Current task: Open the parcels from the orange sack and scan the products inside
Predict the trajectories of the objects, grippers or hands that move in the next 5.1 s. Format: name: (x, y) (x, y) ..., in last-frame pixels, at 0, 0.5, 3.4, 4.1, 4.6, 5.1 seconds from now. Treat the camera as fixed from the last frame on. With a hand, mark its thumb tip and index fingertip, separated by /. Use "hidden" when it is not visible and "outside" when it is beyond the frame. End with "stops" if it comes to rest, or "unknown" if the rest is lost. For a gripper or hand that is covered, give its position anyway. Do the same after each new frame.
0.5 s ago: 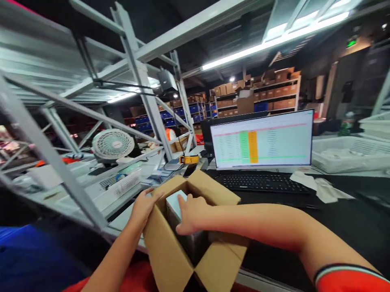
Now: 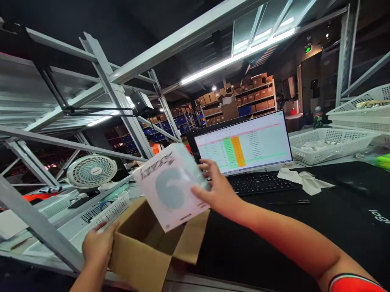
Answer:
open brown Sbeauty carton: (157, 239) (150, 216) stops
pale blue product box: (174, 187) (236, 176) (233, 212) (231, 214) stops
right hand: (192, 191)/(199, 165) (251, 180)/(255, 166) unknown

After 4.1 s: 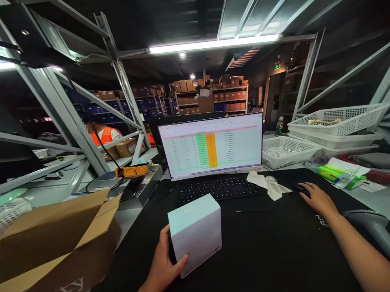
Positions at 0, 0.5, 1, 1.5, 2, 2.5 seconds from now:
left hand: (184, 249)/(173, 224) (183, 253)/(173, 231) (183, 252)/(172, 228) (183, 260)/(175, 232) stops
right hand: (301, 191)/(299, 184) (303, 191)/(301, 184) (302, 190)/(301, 184) (282, 187)/(282, 179) (235, 183)/(229, 180) (256, 188)/(247, 182)

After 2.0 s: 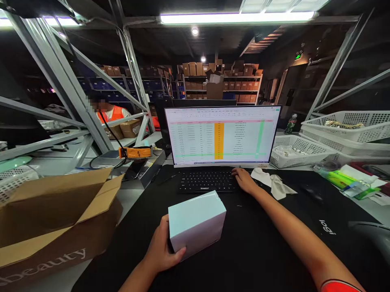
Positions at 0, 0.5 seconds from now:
right hand: (238, 177)/(232, 174) (259, 185)/(251, 178)

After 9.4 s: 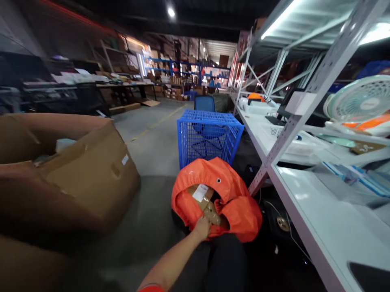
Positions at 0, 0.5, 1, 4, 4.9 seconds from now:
orange sack: (214, 199) (215, 203) (216, 208) (219, 174) (219, 174)
sealed brown Sbeauty carton: (210, 211) (210, 211) (210, 211) (212, 176) (341, 204)

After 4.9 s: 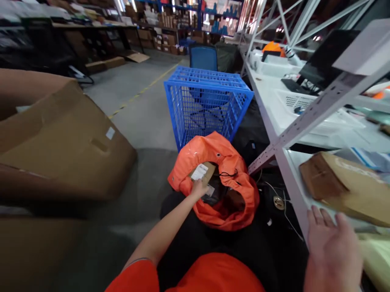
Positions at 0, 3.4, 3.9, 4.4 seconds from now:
orange sack: (214, 182) hidden (213, 175) (215, 173)
black plastic labelled parcel: (213, 191) hidden (206, 182) (207, 188)

